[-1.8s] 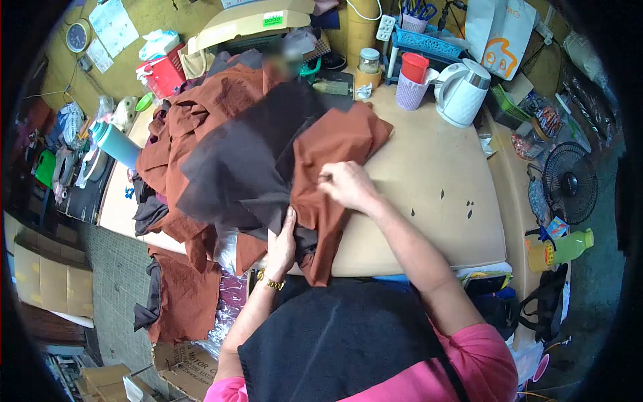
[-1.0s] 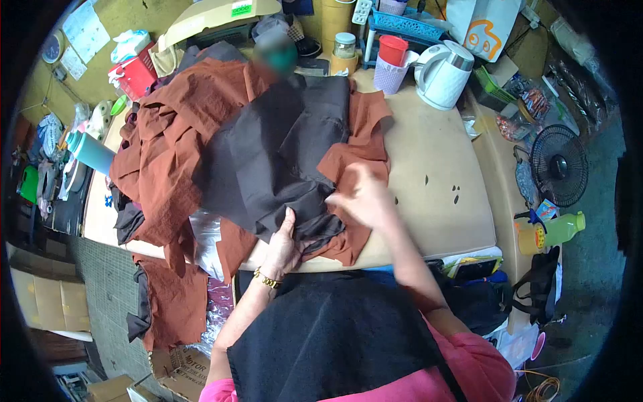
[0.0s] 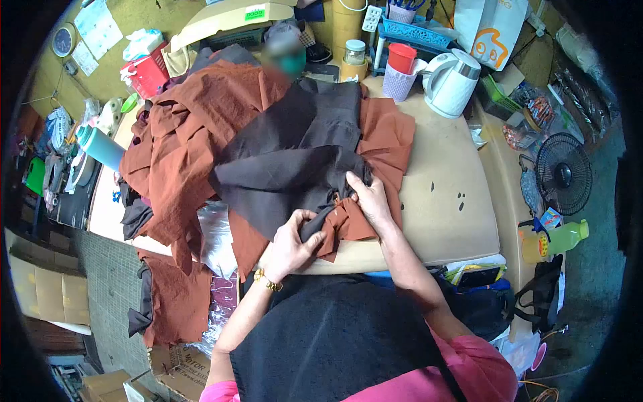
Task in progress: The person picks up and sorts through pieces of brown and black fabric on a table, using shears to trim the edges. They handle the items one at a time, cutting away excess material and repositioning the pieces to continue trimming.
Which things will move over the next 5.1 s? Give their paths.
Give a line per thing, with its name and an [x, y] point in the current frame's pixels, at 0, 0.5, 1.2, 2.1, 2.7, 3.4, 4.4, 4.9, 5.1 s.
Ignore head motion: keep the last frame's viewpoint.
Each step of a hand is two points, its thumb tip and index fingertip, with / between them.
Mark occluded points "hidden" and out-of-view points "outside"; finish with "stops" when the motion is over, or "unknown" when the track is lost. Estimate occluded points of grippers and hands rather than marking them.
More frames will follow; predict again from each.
brown and black sewn fabric piece: [313, 166] [317, 162] [313, 170] [318, 171] [305, 175] [331, 174] stops
small black thread snips: [367, 180] [370, 188] [375, 186] [359, 203] [333, 179] [375, 231] stops
left hand: [321, 228]/[314, 217] [316, 218]/[313, 209] [334, 221]/[334, 207] [339, 223]/[328, 214] [326, 230]/[330, 221] [351, 240]/[346, 225] [357, 243]/[363, 216] stops
right hand: [349, 171]/[345, 173] [352, 181]/[351, 184] [359, 175]/[356, 178] [341, 205]/[335, 205] [316, 177]/[318, 176] [354, 233]/[366, 212] [378, 233]/[378, 224] stops

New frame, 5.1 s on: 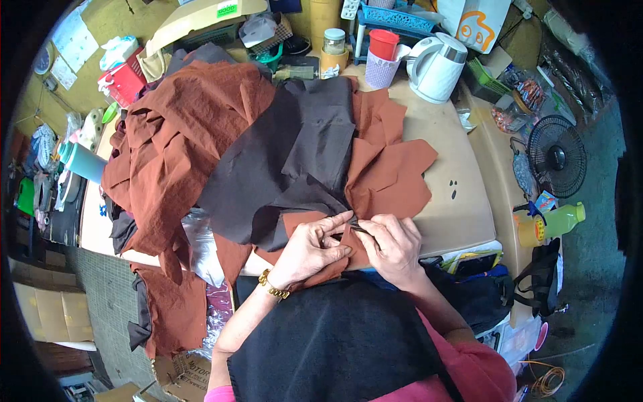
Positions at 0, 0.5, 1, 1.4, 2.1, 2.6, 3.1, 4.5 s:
small black thread snips: [363, 230] [376, 244] [357, 249] [354, 243] [367, 238] [359, 234] [357, 233] [378, 183]
left hand: [347, 248]/[347, 212] [346, 251]/[347, 214] [340, 252]/[342, 207] [327, 240]/[331, 200] [335, 247]/[337, 233] [341, 245]/[347, 213] [343, 246]/[350, 210] [333, 207]/[329, 177]
right hand: [364, 230]/[365, 223] [363, 232]/[363, 222] [358, 230]/[350, 222] [350, 233]/[350, 219] [353, 239]/[359, 221] [364, 238]/[367, 226] [362, 235]/[365, 227] [385, 187]/[380, 175]

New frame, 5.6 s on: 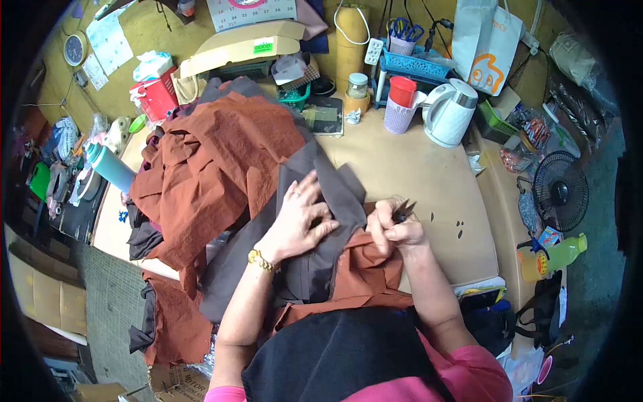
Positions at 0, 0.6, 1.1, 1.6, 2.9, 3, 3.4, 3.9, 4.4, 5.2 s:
brown and black sewn fabric piece: [316, 241] [306, 254] [307, 256] [297, 250] [291, 252] [293, 247] [302, 255] [314, 262] [287, 258] [274, 252]
small black thread snips: [403, 212] hidden hidden [354, 187] [323, 157] [317, 149] [357, 204] [392, 217] [359, 268] [330, 238]
left hand: [334, 222]/[327, 214] [308, 221]/[313, 211] [304, 260]/[302, 262] [321, 254]/[310, 242] [332, 241]/[323, 237] [330, 237]/[325, 242] [317, 234]/[315, 243] [323, 242]/[327, 233] [324, 272]/[333, 227] [322, 257]/[316, 218]
right hand: [389, 234]/[396, 227] [355, 241]/[351, 250] [354, 211]/[353, 205] [335, 194]/[343, 197] [336, 135]/[312, 129] [293, 140]/[294, 126] [333, 228]/[342, 226] [363, 216]/[376, 220] [341, 263]/[331, 250] [348, 239]/[331, 225]

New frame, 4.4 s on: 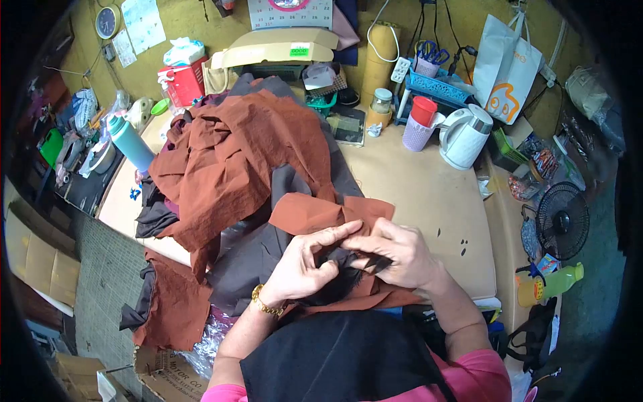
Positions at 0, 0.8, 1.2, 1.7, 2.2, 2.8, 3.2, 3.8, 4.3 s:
brown and black sewn fabric piece: [311, 246] [298, 240] [297, 239] [303, 243] [313, 256] [396, 222] [350, 209] [336, 209] [319, 214]
small black thread snips: [377, 262] [353, 232] [352, 237] [350, 240] [393, 223] hidden hidden [423, 171] hidden
left hand: [345, 262]/[358, 222] [343, 250]/[343, 212] [342, 252]/[343, 212] [345, 251]/[347, 214] [336, 226]/[339, 186] [331, 267]/[341, 206] [351, 274]/[348, 249] [334, 231]/[340, 224] [306, 244]/[314, 238]
right hand: [360, 256]/[354, 243] [369, 236]/[356, 220] [368, 237]/[355, 227] [368, 242]/[357, 232] [371, 228]/[387, 206] [443, 133]/[430, 130] [421, 143]/[423, 139] [404, 166]/[389, 154] [324, 197]/[334, 181]

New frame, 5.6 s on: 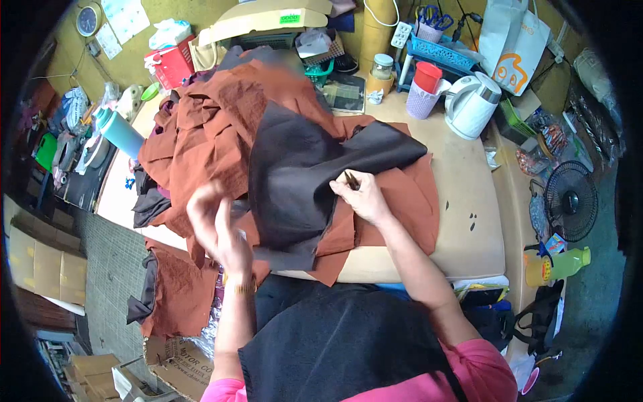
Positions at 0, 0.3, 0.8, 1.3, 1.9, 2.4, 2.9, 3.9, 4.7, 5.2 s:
brown and black sewn fabric piece: [337, 191] [336, 191] [339, 180] [345, 180] [342, 185] [349, 181] [357, 181] [356, 184] [347, 193] [339, 190]
small black thread snips: [352, 181] [357, 180] [366, 177] [366, 183] [374, 186] [381, 188] [384, 193] [369, 203] [374, 207] [377, 210]
left hand: [217, 196]/[217, 182] [328, 258]/[324, 242] [324, 211]/[313, 203] [326, 209]/[314, 198] [328, 231]/[324, 220] [342, 233]/[339, 221] [349, 219]/[345, 202] [347, 211]/[343, 200] [340, 270]/[343, 259] [338, 256]/[342, 245]
right hand: [333, 183]/[336, 188] [318, 224]/[321, 221] [344, 179]/[354, 186] [349, 180]/[353, 192] [387, 184]/[393, 180] [367, 184]/[364, 189] [369, 187]/[368, 197] [356, 195]/[357, 204] [349, 200]/[354, 201] [358, 206]/[361, 207]

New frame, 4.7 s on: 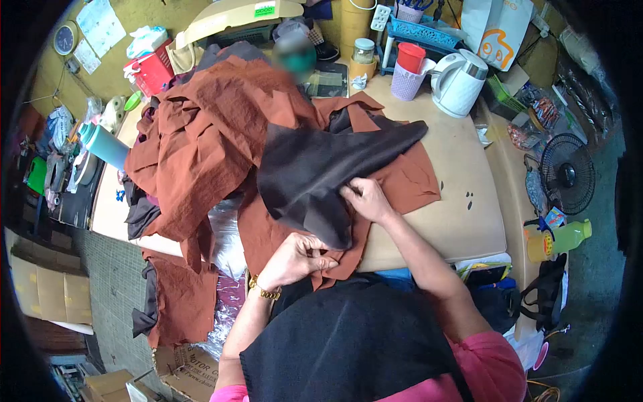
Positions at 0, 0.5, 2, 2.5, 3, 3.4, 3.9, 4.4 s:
small black thread snips: [366, 194] [369, 196] [358, 246] [351, 251] [347, 252] [347, 255] [348, 252] [355, 243]
left hand: [336, 261]/[339, 249] [334, 247]/[337, 236] [343, 241]/[338, 202] [337, 245]/[326, 200] [338, 250]/[330, 202] [334, 251]/[327, 203] [328, 243]/[313, 202] [330, 239]/[316, 207]
right hand: [340, 188]/[345, 189] [350, 194]/[353, 194] [354, 234]/[347, 227] [346, 238]/[341, 231] stops

